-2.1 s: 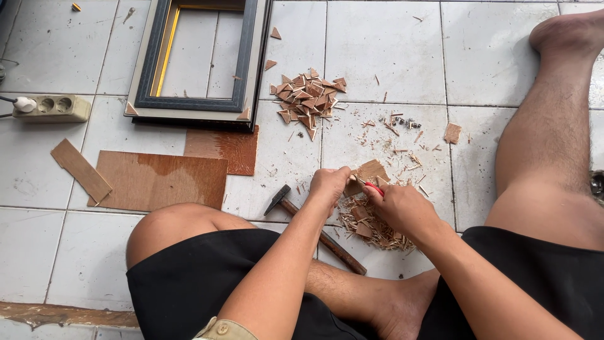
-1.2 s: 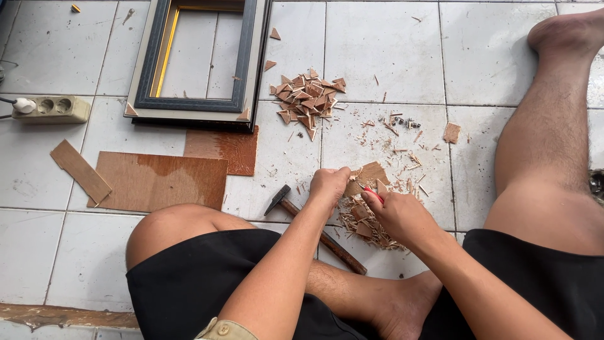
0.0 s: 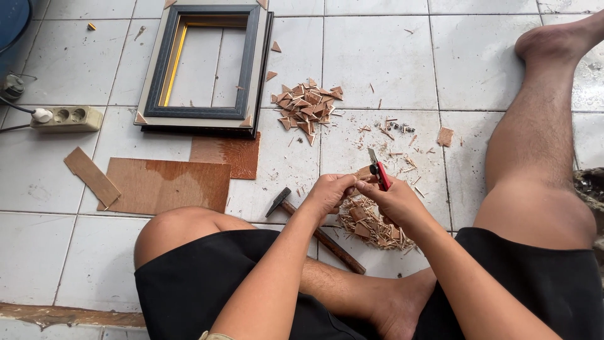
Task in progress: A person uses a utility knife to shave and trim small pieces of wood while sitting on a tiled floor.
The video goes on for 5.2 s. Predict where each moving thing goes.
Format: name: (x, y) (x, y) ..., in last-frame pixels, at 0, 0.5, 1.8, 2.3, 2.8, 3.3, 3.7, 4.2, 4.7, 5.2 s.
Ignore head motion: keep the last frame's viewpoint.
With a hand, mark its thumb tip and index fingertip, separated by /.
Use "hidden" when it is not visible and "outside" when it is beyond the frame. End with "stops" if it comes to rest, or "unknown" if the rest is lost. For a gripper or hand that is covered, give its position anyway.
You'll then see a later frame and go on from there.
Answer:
red utility knife: (380, 173) (391, 170) (372, 197) (370, 197) (365, 196) (361, 189) (365, 195) (360, 190) (380, 194) (387, 181)
small triangular wood piece: (354, 183) (364, 183) (345, 181) (345, 181) (345, 180) (346, 180) (345, 180) (346, 181) (345, 181) (313, 139)
left hand: (357, 181)/(351, 193) (363, 184)/(360, 194) (338, 180)/(345, 186) (338, 180)/(345, 186) (337, 179)/(344, 185) (338, 180)/(345, 186) (338, 180)/(345, 186) (338, 181)/(346, 186) (342, 180)/(348, 189) (302, 137)/(313, 141)
right hand: (357, 184)/(364, 184) (366, 177)/(373, 181) (363, 192)/(374, 217) (362, 194)/(373, 218) (360, 193)/(369, 216) (356, 188)/(367, 210) (360, 194)/(370, 217) (354, 189)/(366, 210) (370, 193)/(381, 222) (380, 177)/(387, 208)

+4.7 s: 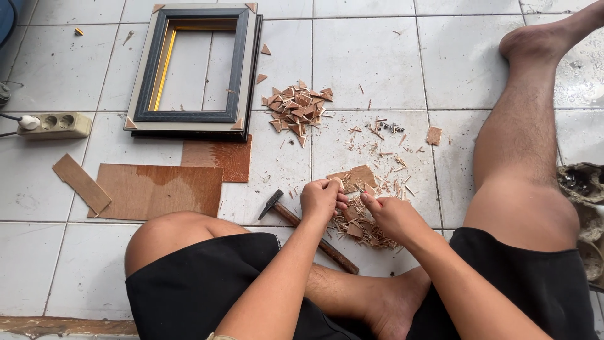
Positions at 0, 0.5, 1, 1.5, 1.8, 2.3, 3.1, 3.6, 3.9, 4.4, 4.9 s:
red utility knife: (374, 197) (380, 184) (386, 193) (376, 189) (380, 181) (370, 181) (363, 206) (357, 205) (356, 198) (379, 190) (380, 178)
small triangular wood piece: (339, 184) (305, 143) hidden hidden hidden hidden hidden hidden hidden hidden hidden
left hand: (335, 184)/(342, 193) (295, 142)/(305, 146) (320, 204)/(318, 187) (336, 219)/(344, 197) (340, 205)/(340, 200) (345, 193)/(347, 198) (334, 191)/(340, 200) (335, 191)/(342, 200) (336, 192)/(342, 201) (343, 193)/(345, 202) (353, 178)/(346, 183)
right hand: (364, 196)/(375, 225) (373, 180)/(380, 211) (375, 204)/(387, 200) (367, 204)/(379, 193) (364, 194)/(368, 197) (353, 189)/(357, 199) (358, 205)/(368, 221) (352, 204)/(365, 219) (352, 200)/(365, 213) (366, 192)/(374, 209) (360, 184)/(365, 194)

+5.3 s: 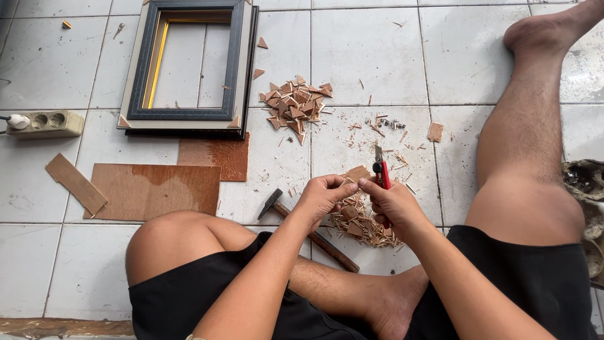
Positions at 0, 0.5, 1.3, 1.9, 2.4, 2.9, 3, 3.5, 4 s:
red utility knife: (382, 174) (376, 173) (356, 187) (357, 203) (353, 202) (349, 199) (349, 196) (359, 204) (378, 184)
small triangular wood piece: (354, 183) (358, 184) (337, 189) (336, 186) (334, 186) (335, 186) (336, 186) (333, 186) (323, 152)
left hand: (357, 186)/(351, 188) (352, 178)/(354, 191) (332, 187)/(335, 192) (327, 184)/(333, 190) (326, 184)/(333, 189) (327, 185)/(333, 190) (327, 185)/(333, 190) (325, 185)/(334, 190) (317, 148)/(319, 153)
right hand: (360, 179)/(367, 189) (361, 177)/(369, 193) (342, 187)/(350, 205) (351, 204)/(362, 223) (349, 201)/(360, 220) (344, 198)/(354, 216) (344, 196)/(354, 215) (354, 204)/(364, 225) (373, 181)/(383, 213)

